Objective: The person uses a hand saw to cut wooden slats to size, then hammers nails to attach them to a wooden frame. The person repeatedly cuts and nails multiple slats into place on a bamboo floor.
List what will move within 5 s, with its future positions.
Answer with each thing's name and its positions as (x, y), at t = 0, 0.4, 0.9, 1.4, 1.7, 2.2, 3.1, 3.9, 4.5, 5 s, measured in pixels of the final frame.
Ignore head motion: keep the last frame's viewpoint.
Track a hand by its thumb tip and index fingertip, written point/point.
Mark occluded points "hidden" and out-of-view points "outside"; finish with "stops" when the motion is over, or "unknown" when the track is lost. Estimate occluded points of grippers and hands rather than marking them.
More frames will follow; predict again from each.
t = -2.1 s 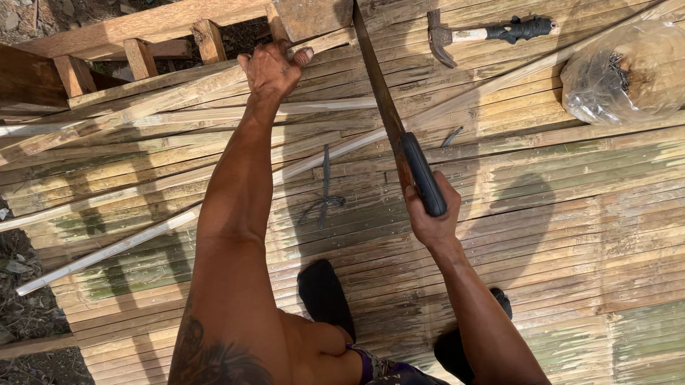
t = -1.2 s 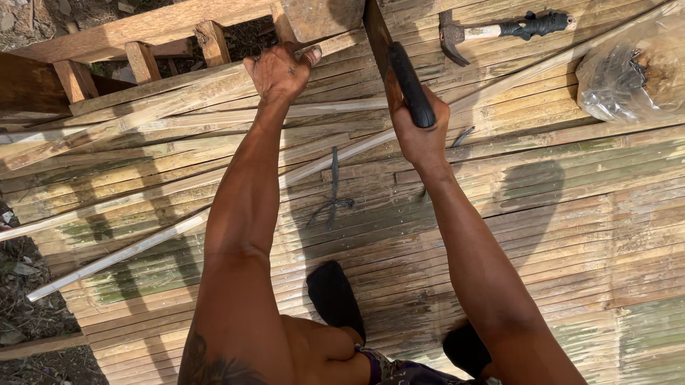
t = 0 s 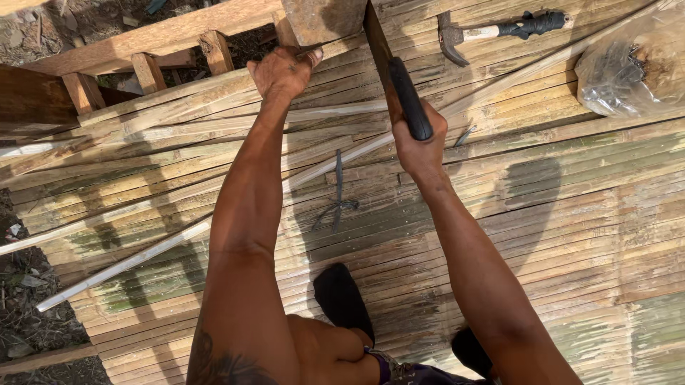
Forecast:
hand saw: (391, 75) (390, 81) (396, 82) outside outside outside stops
claw hammer: (496, 31) (496, 31) (496, 31) (496, 31) (496, 31) (496, 31) (525, 22) outside outside outside
clear plastic container of nails: (632, 67) (632, 67) (632, 67) (632, 67) (632, 67) (643, 58) (665, 62) outside outside outside
long pale bamboo slat: (177, 105) (168, 141) (160, 174) (225, 148) stops
left hand: (318, 58)/(303, 76) (309, 63)/(302, 68) (339, 102)/(321, 97) (462, 52)/(456, 46) (613, 63)/(592, 60) (647, 67)/(636, 63) (633, 77)/(618, 72) outside outside outside
right hand: (402, 126)/(402, 126) (407, 136)/(407, 134) (405, 159)/(410, 162) (571, 128)/(632, 113) (660, 130)/outside outside outside outside outside outside

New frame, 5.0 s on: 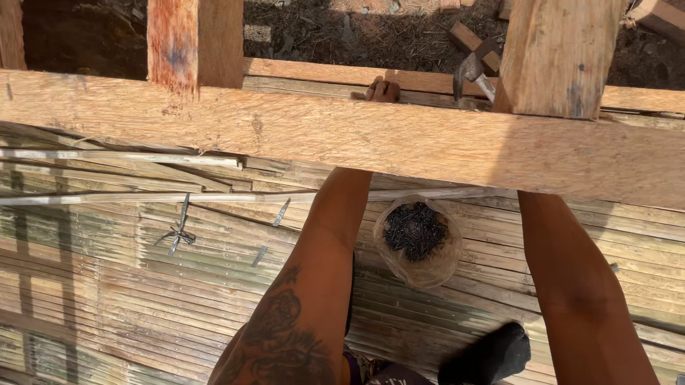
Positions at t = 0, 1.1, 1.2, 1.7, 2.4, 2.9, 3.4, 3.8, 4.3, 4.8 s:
claw hammer: (484, 86) (586, 184) (590, 184) (552, 202) (624, 93) (668, 109) (630, 162) (594, 171) (588, 172) (588, 173)
left hand: (405, 113)/(392, 101) (532, 99)/(528, 88) (555, 96)/(553, 85) (566, 90)/(571, 84) (555, 99)/(564, 80) (556, 96)/(560, 78) (479, 140)/(484, 127) (451, 225)/(448, 225) (430, 205)/(439, 200) (434, 208)/(435, 206)
right hand: (496, 113)/(508, 100) (552, 182)/(558, 185) (550, 185)/(555, 187) (538, 193)/(537, 196) (555, 172)/(553, 177) (572, 176)/(572, 169) (596, 160)/(597, 166) (568, 174)/(571, 179) (559, 179)/(564, 183) (559, 179)/(564, 185)

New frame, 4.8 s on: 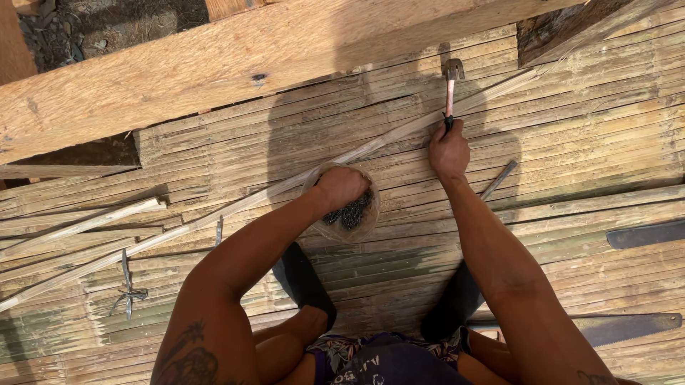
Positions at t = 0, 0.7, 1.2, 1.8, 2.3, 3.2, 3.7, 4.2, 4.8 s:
claw hammer: (449, 107) (443, 105) (450, 112) (444, 83) (436, 78) (448, 83) (449, 83) (372, 81) (358, 71)
left hand: (356, 189)/(357, 188) (372, 155)/(365, 152) (398, 66)/(391, 61) (390, 77)/(381, 67) (382, 105)/(367, 96) (358, 184)/(362, 179) (357, 179)/(363, 176) (339, 57)/(334, 53) (337, 86)/(333, 83)
right hand: (441, 123)/(450, 127) (436, 121)/(442, 125) (443, 123)/(446, 122) (438, 85)/(444, 75) (432, 93)/(441, 99) (443, 96)/(451, 98) (445, 103)/(450, 106) (373, 98)/(377, 97) (354, 72)/(361, 67)

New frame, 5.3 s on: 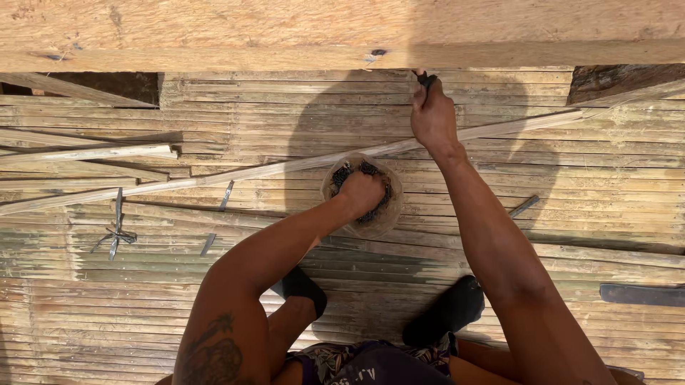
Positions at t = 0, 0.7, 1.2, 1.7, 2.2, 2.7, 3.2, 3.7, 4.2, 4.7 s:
claw hammer: (424, 79) (420, 77) (406, 91) (395, 50) (382, 4) (405, 87) (403, 79) (401, 71) (369, 76) (325, 97)
clear plastic container of nails: (364, 196) (364, 196) (364, 196) (364, 196) (364, 196) (364, 196) (364, 196) (364, 196) (330, 152) (281, 165)
left hand: (367, 196)/(368, 191) (377, 198)/(381, 190) (352, 76)/(348, 70) (358, 66)/(352, 56) (356, 67)/(350, 53) (352, 71)/(346, 54) (397, 149)/(396, 155) (412, 192)/(410, 189) (321, 158)/(320, 159) (282, 153)/(297, 142)
right hand: (418, 98)/(422, 100) (419, 95)/(425, 92) (412, 109)/(419, 108) (406, 94)/(403, 89) (414, 83)/(414, 92) (403, 87)/(409, 88) (404, 56)/(407, 69) (412, 90)/(422, 86) (376, 98)/(386, 99) (330, 116)/(340, 119)

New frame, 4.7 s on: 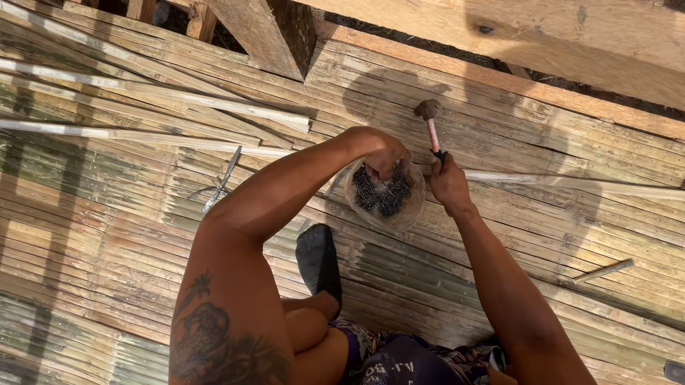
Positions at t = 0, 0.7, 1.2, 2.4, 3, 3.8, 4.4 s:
claw hammer: (435, 139) (481, 126) (497, 115) (453, 109) (436, 105) (416, 72) (394, 42)
clear plastic container of nails: (385, 192) (415, 176) stops
left hand: (382, 180)/(396, 173) (432, 91)/(423, 82) (431, 91)/(418, 78) (410, 116)/(403, 76) (394, 183)/(391, 184) (361, 52)/(356, 46) (367, 48)/(368, 56)
right hand: (435, 158)/(440, 162) (472, 145)/(476, 145) (481, 119)/(476, 137) (449, 130)/(459, 130) (433, 126)/(440, 129) (428, 100)/(433, 100) (399, 71)/(407, 68)

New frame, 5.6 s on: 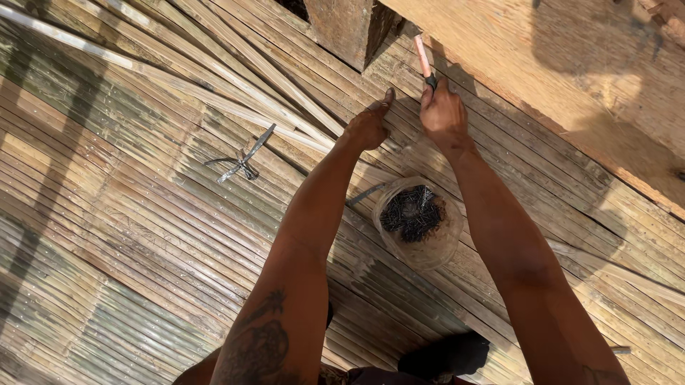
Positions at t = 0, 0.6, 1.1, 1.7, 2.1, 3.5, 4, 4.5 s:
hand saw: hidden hidden outside outside outside (228, 133) stops
claw hammer: (426, 66) (460, 222) (451, 278) (451, 278) (451, 278) hidden hidden hidden
clear plastic container of nails: (416, 221) (416, 221) (404, 273) (418, 225) stops
left hand: (389, 142)/(391, 96) (394, 191)/(398, 183) (420, 277)/(435, 277) (400, 352)/(401, 349) (399, 337)/(397, 333) (119, 29)/(130, 0) outside (86, 7)/outside
right hand: (425, 99)/(430, 100) (457, 244)/(469, 237) (414, 318)/(423, 316) (440, 370)/outside (430, 353)/(436, 355) (117, 61)/(141, 66) (147, 25)/(156, 5) (162, 10)/outside

